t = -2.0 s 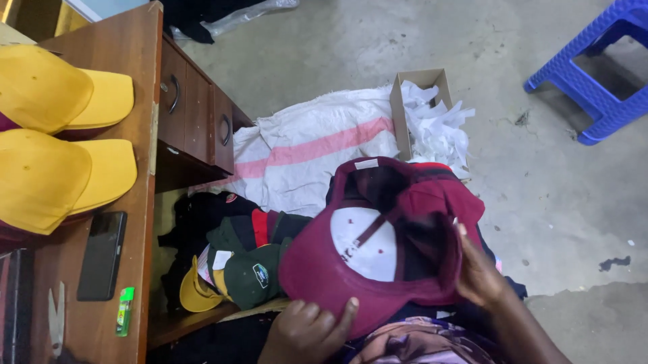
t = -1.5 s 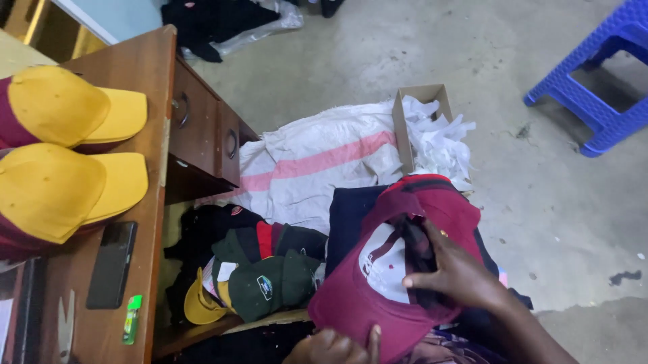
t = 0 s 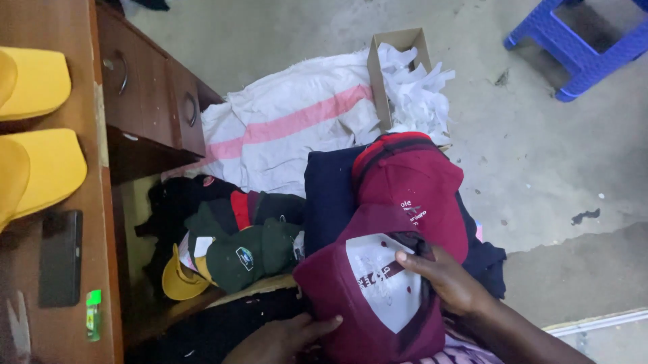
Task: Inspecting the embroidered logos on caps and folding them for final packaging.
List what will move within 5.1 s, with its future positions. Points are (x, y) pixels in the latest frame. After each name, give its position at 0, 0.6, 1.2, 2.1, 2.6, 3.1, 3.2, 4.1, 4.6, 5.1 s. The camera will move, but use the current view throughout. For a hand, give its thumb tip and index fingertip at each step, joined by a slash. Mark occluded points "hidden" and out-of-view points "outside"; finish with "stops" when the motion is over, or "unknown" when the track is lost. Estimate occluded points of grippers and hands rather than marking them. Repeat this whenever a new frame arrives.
left hand: outside/(339, 310) (376, 312)/(365, 272) (384, 331)/(376, 283) (378, 324)/(378, 302) (380, 328)/(377, 302) (379, 327)/(376, 301) stops
right hand: (398, 257)/(380, 246) (399, 278)/(383, 265) (402, 287)/(389, 275) (405, 291)/(395, 284) (406, 291)/(393, 283) (404, 291)/(391, 280) (403, 291)/(391, 281) (398, 296)/(392, 291) (402, 293)/(391, 283) (400, 294)/(394, 286)

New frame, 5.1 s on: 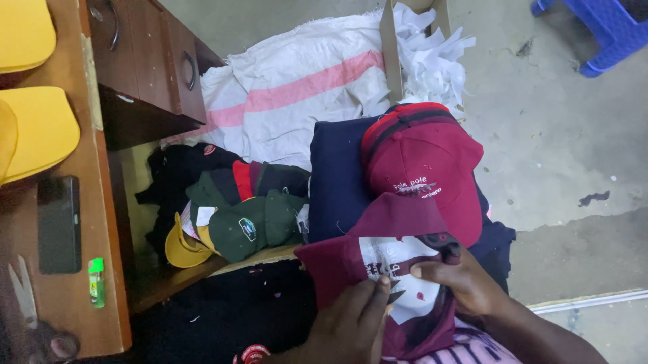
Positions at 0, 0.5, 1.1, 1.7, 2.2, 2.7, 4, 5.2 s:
maroon cap with white lining: (383, 269) (385, 269) (386, 270) (388, 267) (392, 266) (391, 265) (394, 263) (396, 263)
right hand: (412, 272)/(406, 264) (413, 271)/(403, 260) (415, 273)/(403, 266) (417, 270)/(409, 255) (421, 271)/(406, 252) (420, 268)/(409, 254) (420, 266)/(411, 255) (423, 262)/(411, 258)

